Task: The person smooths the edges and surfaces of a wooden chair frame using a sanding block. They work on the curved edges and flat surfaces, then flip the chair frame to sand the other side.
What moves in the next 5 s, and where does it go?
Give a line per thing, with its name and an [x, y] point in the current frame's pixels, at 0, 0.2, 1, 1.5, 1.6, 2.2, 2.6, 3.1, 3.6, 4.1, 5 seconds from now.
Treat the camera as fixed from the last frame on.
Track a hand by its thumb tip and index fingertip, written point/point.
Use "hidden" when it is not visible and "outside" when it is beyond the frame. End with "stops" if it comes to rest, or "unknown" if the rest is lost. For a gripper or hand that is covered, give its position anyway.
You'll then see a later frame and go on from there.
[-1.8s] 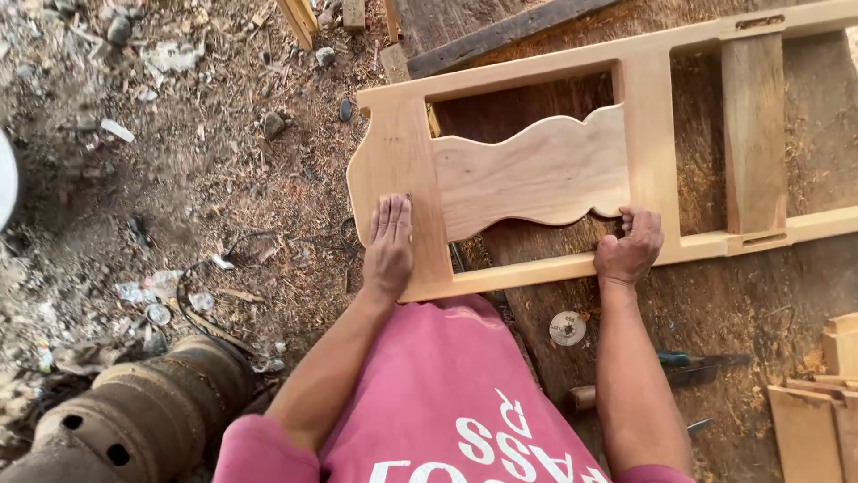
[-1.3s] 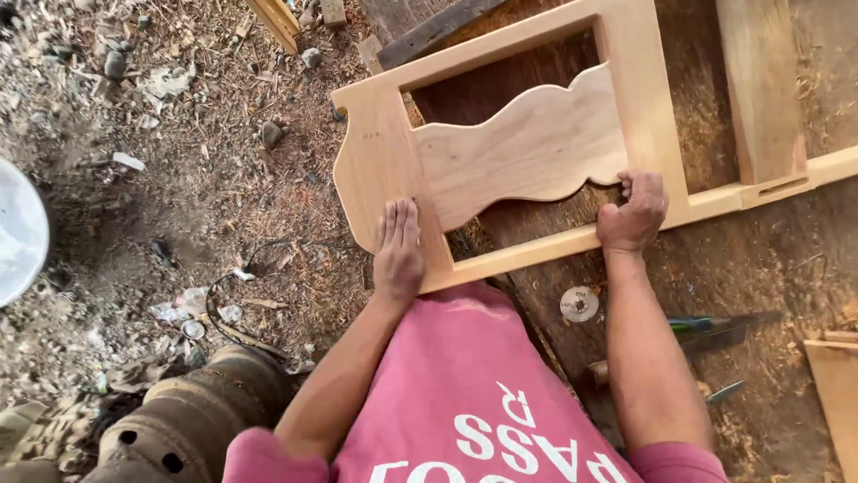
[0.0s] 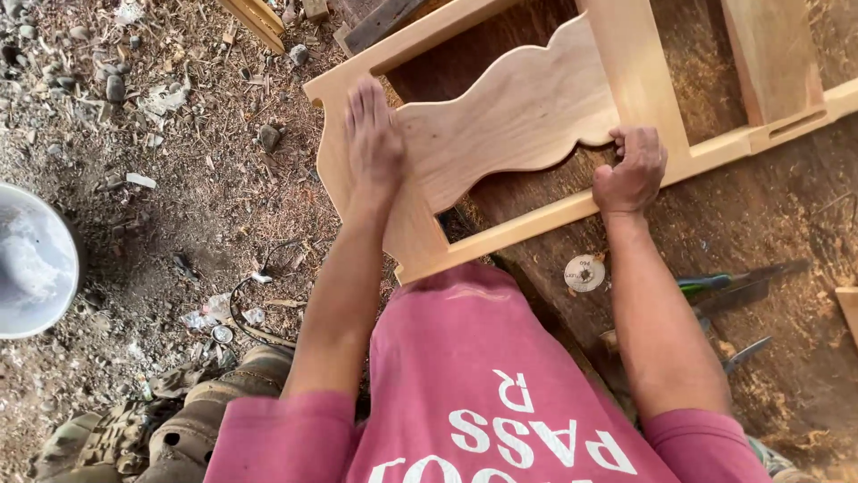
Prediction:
left hand: [395, 120]/[379, 89] [400, 155]/[388, 121] [410, 161]/[392, 133] [400, 184]/[388, 154] [382, 139]/[370, 106] [418, 220]/[403, 196] [449, 267]/[434, 239] [452, 255]/[433, 230] [427, 213]/[405, 188] [405, 183]/[379, 161] [370, 258]/[360, 248]

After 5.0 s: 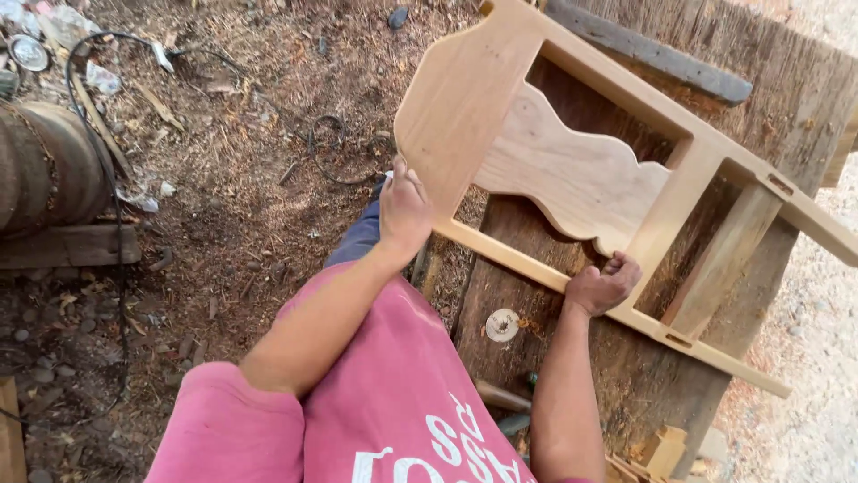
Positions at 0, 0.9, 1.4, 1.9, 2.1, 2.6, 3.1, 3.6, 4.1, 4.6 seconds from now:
wooden chair back frame: [630, 204] [634, 201] [629, 214] [630, 209] [620, 216] [615, 213] [617, 205] [620, 211] stops
small sanding pad: [398, 166] [388, 110] [402, 58] [447, 12] [466, 16] [601, 112] [630, 195] [545, 151] [536, 128] [576, 145]
left hand: [410, 167]/[397, 152] [400, 105]/[405, 86] [416, 48]/[428, 41] [459, 17]/[456, 35] [488, 11]/[485, 39] [575, 123]/[607, 116] [610, 190]/[640, 197] [543, 153]/[576, 167] [530, 133]/[562, 144] [572, 132]/[598, 161]
right hand: [596, 276]/[612, 254] [595, 276]/[611, 254] [589, 280]/[610, 260] [588, 277]/[609, 260] [584, 279]/[605, 262] [594, 271]/[603, 261] [570, 277]/[628, 281] [484, 239]/[527, 280] [489, 234]/[530, 284] [489, 233]/[529, 283]

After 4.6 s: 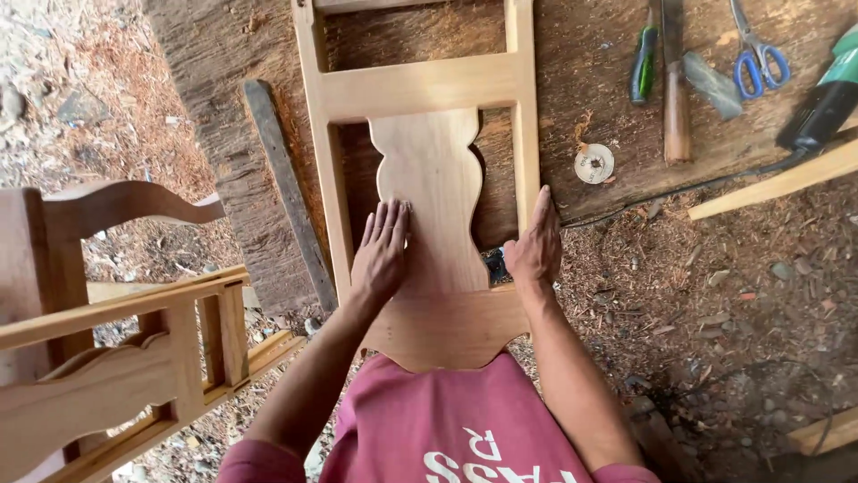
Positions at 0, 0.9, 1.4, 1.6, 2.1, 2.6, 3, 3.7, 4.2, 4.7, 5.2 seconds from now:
small sanding pad: [405, 225] hidden hidden hidden hidden [430, 176] [432, 231] [412, 178] [397, 140] [399, 138] [432, 272]
left hand: [397, 234]/[404, 197] [407, 178]/[401, 142] [427, 152]/[416, 118] [412, 257]/[417, 224] [410, 283]/[416, 247] [429, 186]/[423, 154] [435, 230]/[432, 200] [426, 162]/[413, 131] [398, 178]/[404, 142] [388, 174]/[399, 134] [421, 277]/[430, 240]

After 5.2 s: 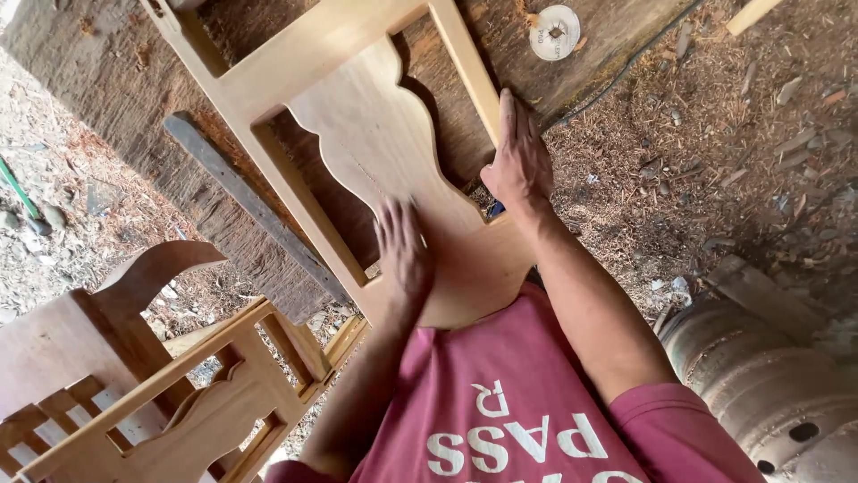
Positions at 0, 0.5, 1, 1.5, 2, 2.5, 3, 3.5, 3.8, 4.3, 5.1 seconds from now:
small sanding pad: [418, 231] [437, 233] [399, 125] [407, 111] [409, 136] [412, 179] [446, 234] [417, 136] [461, 208] [461, 244] [412, 135]
left hand: [411, 240]/[402, 199] [424, 247]/[419, 204] [400, 129]/[379, 98] [414, 125]/[395, 93] [414, 144]/[399, 109] [411, 195]/[398, 153] [437, 247]/[434, 203] [419, 144]/[404, 108] [457, 229]/[457, 193] [459, 248]/[451, 211] [417, 135]/[397, 97]

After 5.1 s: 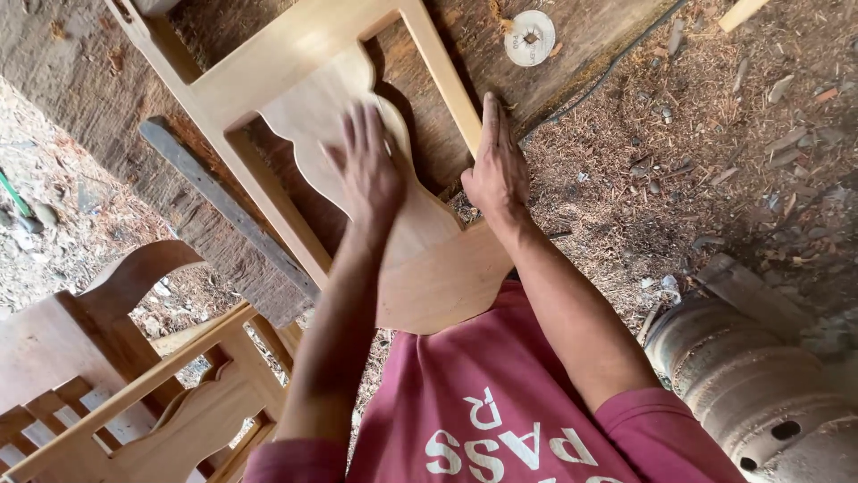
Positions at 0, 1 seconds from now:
small sanding pad: [386, 142] [435, 214]
left hand: [391, 142]/[370, 105] [429, 236]/[425, 195]

